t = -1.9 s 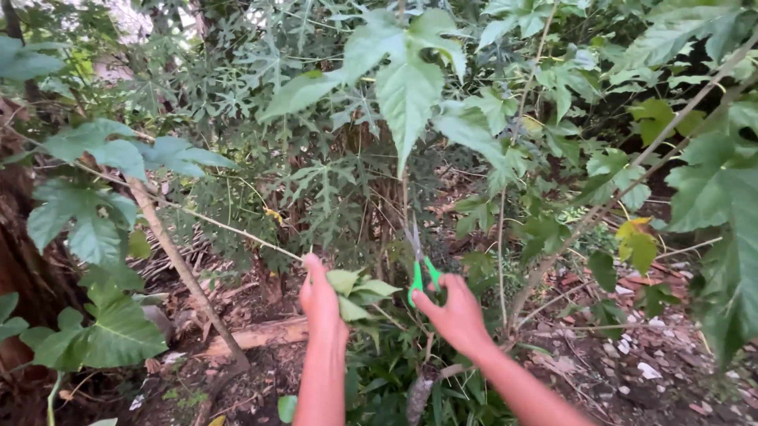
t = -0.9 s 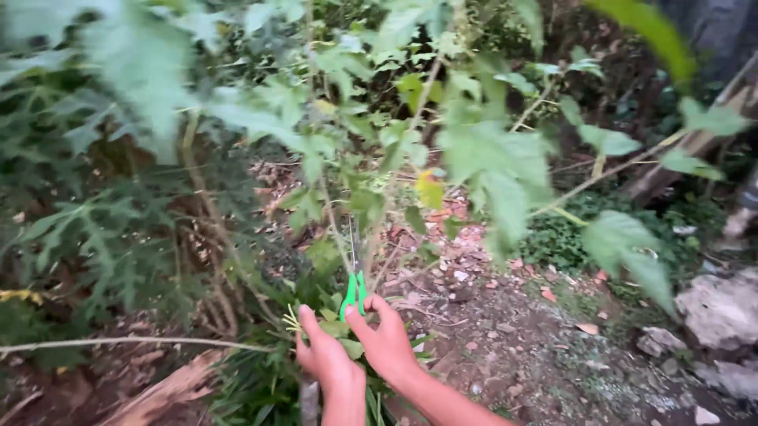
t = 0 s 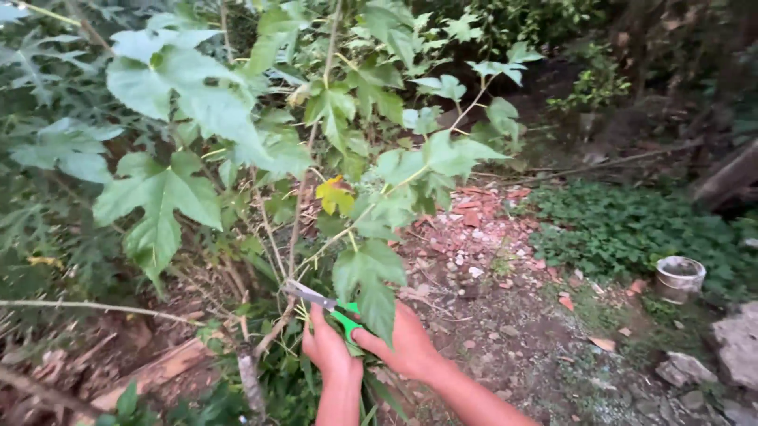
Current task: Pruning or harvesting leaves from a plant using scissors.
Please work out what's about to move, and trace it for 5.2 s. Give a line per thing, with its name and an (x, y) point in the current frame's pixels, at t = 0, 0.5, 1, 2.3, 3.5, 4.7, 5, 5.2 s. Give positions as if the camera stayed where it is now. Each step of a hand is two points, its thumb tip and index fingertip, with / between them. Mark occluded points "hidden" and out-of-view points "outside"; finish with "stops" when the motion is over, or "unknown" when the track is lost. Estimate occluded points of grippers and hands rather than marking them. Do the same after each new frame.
green-handled scissors: (332, 308) (412, 301) (447, 213) (429, 203) (424, 198) (421, 189) (416, 189) (415, 194)
bunch of cut green leaves: (346, 341) (383, 299) (412, 266) (409, 192) (399, 190) (392, 190) (391, 192) (394, 197)
left hand: (315, 303)/(326, 299) (361, 292)/(366, 282) (395, 243)/(398, 246) (398, 180)/(385, 176) (393, 176)/(387, 180) (387, 175)/(381, 177) (390, 179)/(385, 183) (390, 181)/(385, 185)
right hand: (357, 335)/(362, 304) (422, 323)/(431, 307) (456, 241)/(463, 244) (438, 218)/(442, 225) (438, 208)/(438, 218) (433, 194)/(434, 213) (427, 195)/(430, 212) (429, 204)/(430, 218)

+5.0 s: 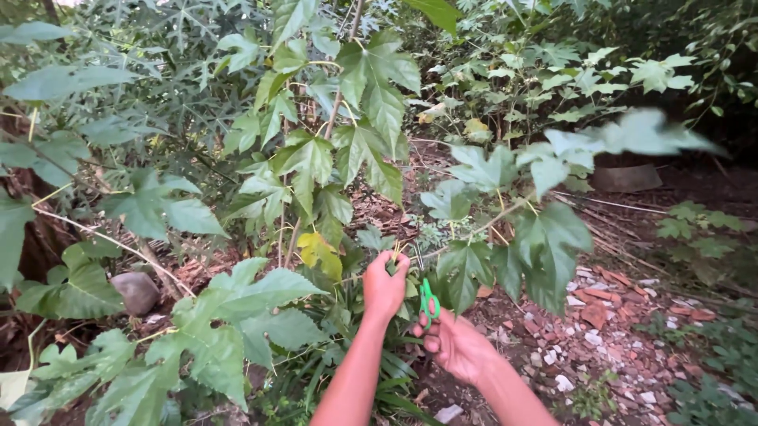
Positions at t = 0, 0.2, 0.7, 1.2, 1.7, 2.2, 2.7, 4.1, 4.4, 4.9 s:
green-handled scissors: (425, 286) (425, 290) (385, 316) (325, 355) (294, 343) (282, 346) (275, 353) (273, 351) stops
bunch of cut green leaves: (402, 275) (402, 282) (356, 326) (237, 359) (217, 309) (232, 325) (207, 339) (197, 384) (201, 383) (202, 379)
long thin leafy branch: (201, 322) (201, 322) (201, 322) (203, 345) (165, 301) (161, 308) (68, 325) (52, 359) stops
left hand: (406, 260)/(401, 261) (405, 262)/(400, 263) (353, 292)/(348, 297) (227, 333)/(212, 327) (228, 291)/(212, 285) (244, 308)/(226, 300) (198, 312)/(193, 319) (182, 349)/(195, 352) stops
right hand: (434, 300)/(428, 321) (434, 311)/(428, 327) (397, 345)/(389, 356) (332, 365)/(332, 381) (310, 368)/(310, 380) (294, 367)/(297, 378) (283, 369)/(291, 383) (268, 384)/(303, 366) (263, 380)/(301, 349) (271, 378)/(299, 368)

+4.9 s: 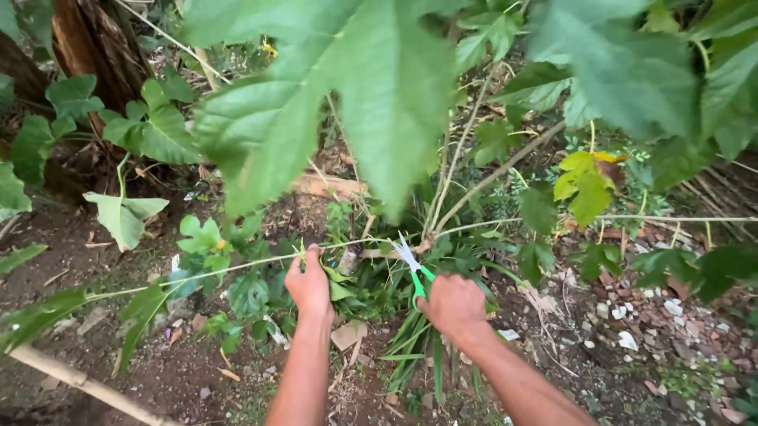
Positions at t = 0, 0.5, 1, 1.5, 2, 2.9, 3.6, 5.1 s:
bunch of cut green leaves: (334, 282) (334, 284) (334, 293) (333, 307) (329, 294) (329, 285) (341, 297) (366, 280)
long thin leafy branch: (243, 266) (245, 278) (250, 295) (254, 317) (256, 310) (254, 295) (256, 302) (252, 285)
left hand: (313, 247)/(321, 251) (313, 254)/(320, 255) (314, 262)/(323, 264) (316, 280)/(321, 282) (314, 271)/(323, 272) (312, 264)/(316, 269) (314, 261)/(319, 271) (347, 250)/(349, 252)
right hand: (416, 302)/(444, 298) (420, 298)/(445, 283) (424, 295)/(440, 291) (420, 291)/(445, 274) (417, 297)/(441, 294) (427, 290)/(439, 284) (425, 276)/(439, 259) (433, 279)/(436, 270)

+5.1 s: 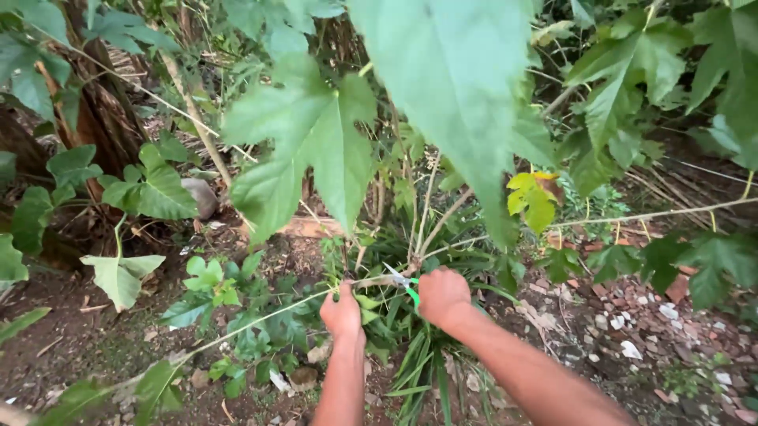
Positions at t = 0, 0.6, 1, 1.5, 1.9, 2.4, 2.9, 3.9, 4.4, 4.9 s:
green-handled scissors: (406, 284) (411, 281) (414, 275) (418, 276) (421, 273) (415, 264) (420, 283) (410, 255) (405, 288) (410, 281)
bunch of cut green leaves: (365, 308) (368, 307) (374, 304) (364, 298) (356, 309) (390, 320) (411, 364) (321, 402) (325, 377) (334, 377)
long thin leafy branch: (255, 322) (270, 332) (281, 315) (282, 320) (288, 280) (313, 251) (337, 233) (373, 266) (356, 281) (342, 344)
left hand: (344, 280)/(347, 282) (352, 281)/(351, 288) (356, 278)/(349, 286) (350, 278)/(346, 286) (338, 279)/(340, 282) (369, 276)/(370, 278) (400, 320)/(398, 311) (407, 364)/(386, 339) (401, 351)/(382, 284) (425, 349)/(399, 310)
right hand: (429, 301)/(432, 292) (433, 303)/(436, 299) (423, 304)/(440, 289) (437, 295)/(439, 289) (425, 298)/(453, 301) (411, 292)/(417, 303) (422, 312)/(427, 323) (408, 277)/(415, 286) (407, 316)/(411, 329) (414, 321)/(428, 314)

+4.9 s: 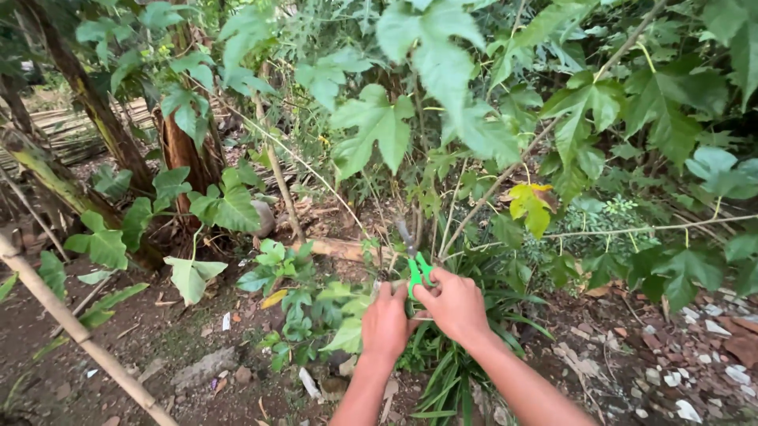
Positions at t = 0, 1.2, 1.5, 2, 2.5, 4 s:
green-handled scissors: (415, 260) (461, 261) (466, 267) (477, 274) (437, 277) (423, 283)
bunch of cut green leaves: (353, 329) (424, 295) (421, 296) (425, 305) (385, 321) (384, 273)
left hand: (424, 317)/(406, 285) (441, 285)/(435, 287) (443, 282)/(430, 296) (441, 288)/(433, 297) (382, 285)/(383, 300) (399, 266)/(396, 270)
right hand: (415, 288)/(427, 288) (442, 274)/(432, 283) (443, 278)/(434, 285) (452, 277)/(443, 288) (421, 288)/(416, 298) (416, 295)/(423, 310)

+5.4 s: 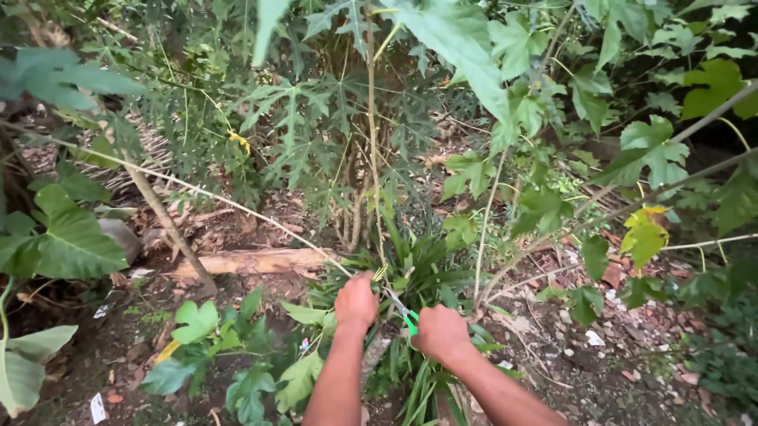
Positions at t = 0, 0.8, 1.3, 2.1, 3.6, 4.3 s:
green-handled scissors: (406, 315) (393, 303) (394, 299) (396, 301) (411, 313) (406, 298)
bunch of cut green leaves: (322, 337) (317, 340) (318, 335) (322, 342) (370, 332) (361, 335)
left hand: (375, 296)/(372, 274) (378, 299)/(370, 278) (379, 296)/(371, 281) (376, 298)/(370, 284) (359, 274)/(364, 301) (363, 293)/(362, 291)
right hand: (416, 339)/(430, 332) (412, 325)/(415, 316) (417, 321)/(416, 318) (414, 316)/(414, 316) (417, 340)/(446, 351) (434, 310)/(435, 300)

